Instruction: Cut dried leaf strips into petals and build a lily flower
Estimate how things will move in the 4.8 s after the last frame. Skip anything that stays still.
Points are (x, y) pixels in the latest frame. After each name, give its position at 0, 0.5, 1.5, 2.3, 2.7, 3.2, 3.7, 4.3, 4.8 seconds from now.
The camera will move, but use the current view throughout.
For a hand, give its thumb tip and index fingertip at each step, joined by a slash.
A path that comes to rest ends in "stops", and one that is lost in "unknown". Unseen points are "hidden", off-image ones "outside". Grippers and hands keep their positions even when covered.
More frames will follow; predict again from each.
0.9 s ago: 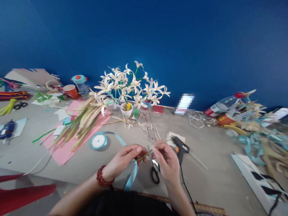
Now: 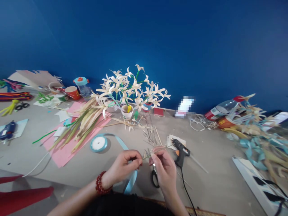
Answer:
thin green dried leaf strip: (148, 156) (150, 160) (151, 157) (152, 155) (148, 156) (150, 163) (142, 160) (145, 163) (145, 161)
left hand: (143, 160)/(140, 167) (148, 162)/(143, 166) (145, 155)/(142, 163) (145, 153)/(144, 155) (142, 149)/(142, 151) (142, 149)/(144, 149) (137, 146)/(139, 146) (144, 157)/(143, 162) (144, 159)/(149, 162)
right hand: (155, 153)/(154, 158) (149, 157)/(149, 164) (147, 158)/(146, 159) (150, 155)/(149, 157) (148, 157)/(144, 153) (148, 156)/(144, 152) (142, 161)/(139, 149) (146, 160)/(144, 156) (149, 160)/(146, 158)

